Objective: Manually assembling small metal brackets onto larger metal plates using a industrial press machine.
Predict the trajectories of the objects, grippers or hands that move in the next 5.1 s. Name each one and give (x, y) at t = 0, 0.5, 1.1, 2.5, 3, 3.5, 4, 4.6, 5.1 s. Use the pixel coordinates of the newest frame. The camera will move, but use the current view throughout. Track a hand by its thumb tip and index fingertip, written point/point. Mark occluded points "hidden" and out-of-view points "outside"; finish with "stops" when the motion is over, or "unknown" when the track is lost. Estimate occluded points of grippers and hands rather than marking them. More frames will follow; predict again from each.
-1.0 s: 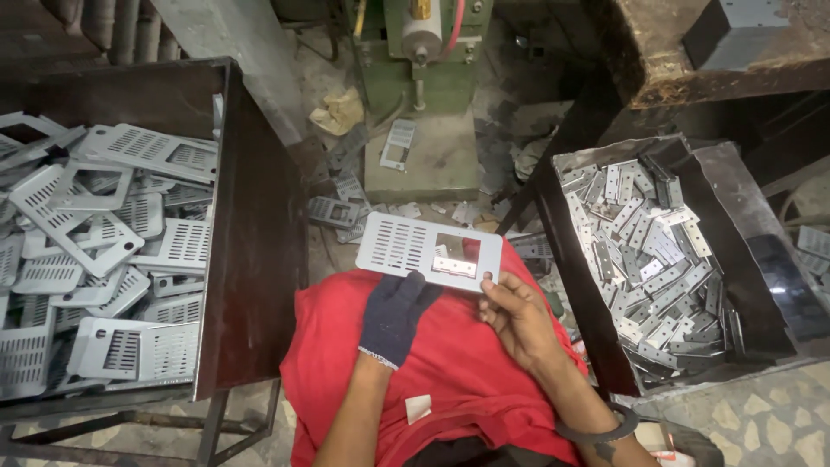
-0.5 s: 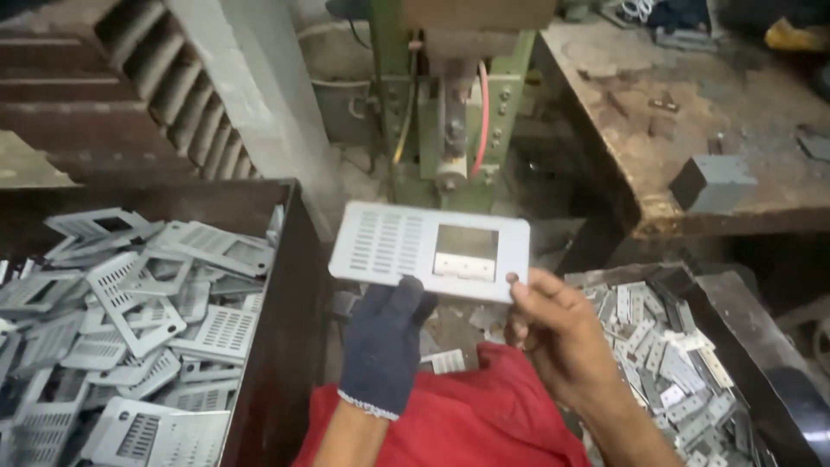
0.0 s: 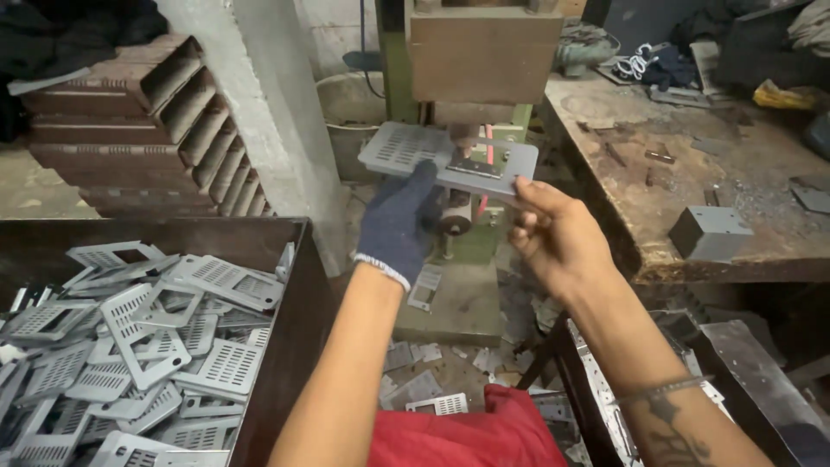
gray slotted metal plate with square opening: (447, 161) (451, 155) (464, 159) (441, 168) (399, 293) hidden hidden (467, 363) (464, 394)
small gray square cover plate: (720, 219) (720, 219) (720, 219) (720, 219) (720, 219) (730, 219) (607, 236) (469, 393) (459, 420)
left hand: (424, 167)/(430, 162) (434, 172)/(441, 157) (415, 157)/(434, 176) (417, 173)/(399, 152) (336, 246)/(348, 231) unknown
right hand: (526, 181)/(529, 190) (523, 177)/(525, 186) (538, 184)/(537, 188) (634, 220)/(641, 220) (705, 234)/(772, 234) (712, 232)/(768, 228) (623, 259)/(668, 228) (491, 431)/(510, 361) (492, 402)/(486, 390)

